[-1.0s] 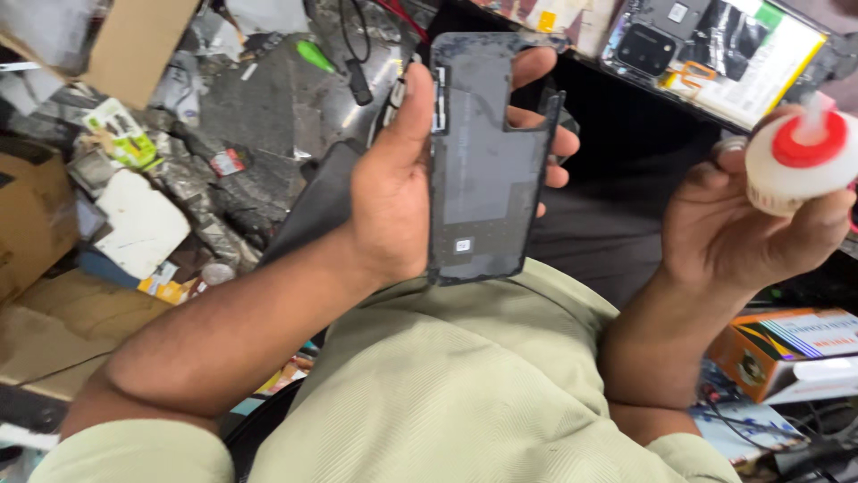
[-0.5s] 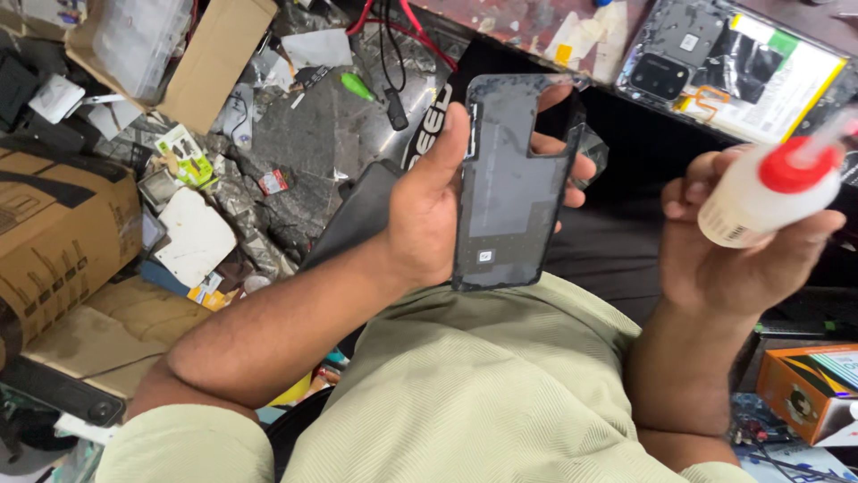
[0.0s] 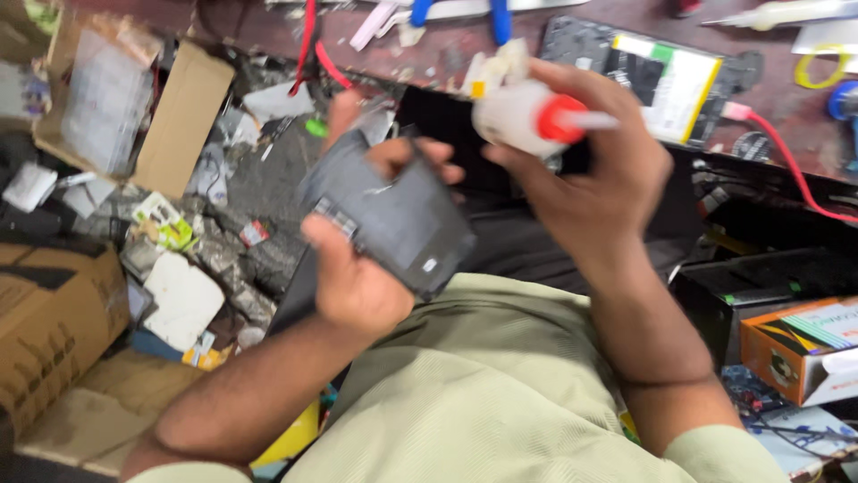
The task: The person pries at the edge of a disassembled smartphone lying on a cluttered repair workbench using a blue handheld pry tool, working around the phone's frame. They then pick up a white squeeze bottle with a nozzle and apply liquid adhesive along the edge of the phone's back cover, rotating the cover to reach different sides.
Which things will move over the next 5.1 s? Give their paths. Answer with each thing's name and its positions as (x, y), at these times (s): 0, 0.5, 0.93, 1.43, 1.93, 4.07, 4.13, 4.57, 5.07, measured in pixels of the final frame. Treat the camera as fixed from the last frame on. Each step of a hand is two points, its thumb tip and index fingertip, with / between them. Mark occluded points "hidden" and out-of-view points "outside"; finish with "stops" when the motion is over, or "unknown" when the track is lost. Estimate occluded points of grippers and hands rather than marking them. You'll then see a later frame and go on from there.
black phone back cover: (389, 217) (503, 290) (578, 324) (542, 298) (499, 253) (503, 290) (501, 289) (483, 266) (494, 329)
white squeeze bottle with red cap: (530, 117) (448, 66) stops
left hand: (308, 231)/(353, 113) (490, 379)/(426, 162) (529, 392)/(540, 175) (534, 337)/(547, 159) (441, 209)/(509, 144) (463, 246)/(526, 190) (462, 243)/(524, 187) (454, 225)/(510, 166) (473, 350)/(546, 257)
right hand: (488, 144)/(550, 72) (522, 122)/(637, 3) (646, 238)/(549, 265) (613, 269)/(519, 303) (732, 182)/(738, 168) unknown

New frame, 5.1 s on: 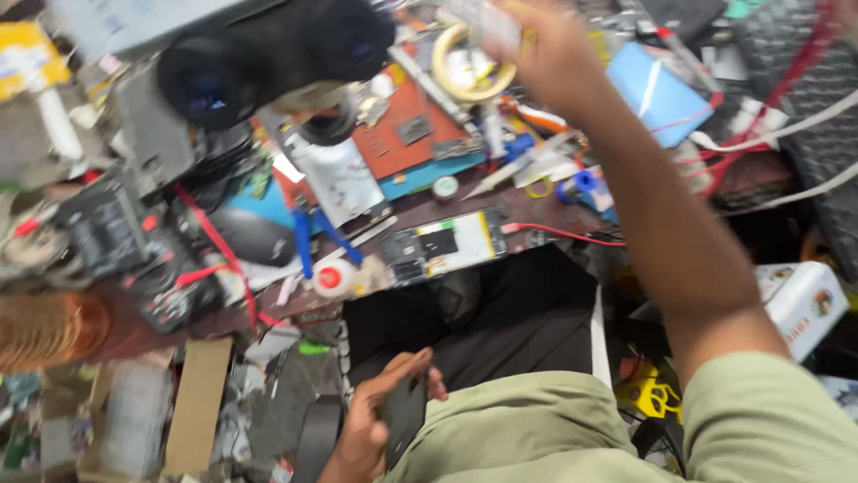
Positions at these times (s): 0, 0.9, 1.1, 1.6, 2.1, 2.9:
black phone back cover: (404, 413) (454, 377) (464, 399) (476, 356) (435, 310) (457, 305)
white and green glue tube: (483, 20) (458, 320) (449, 330) (476, 302) (458, 263) (521, 246)
left hand: (380, 428)/(429, 353) (444, 398)/(451, 305) (461, 439)/(453, 323) (468, 386)/(472, 288) (398, 331)/(433, 241) (422, 306)/(453, 238)
right hand: (504, 78)/(501, 42) (503, 357)/(478, 322) (493, 359)/(482, 342) (514, 350)/(505, 334) (541, 269)/(534, 238) (555, 265)/(515, 226)

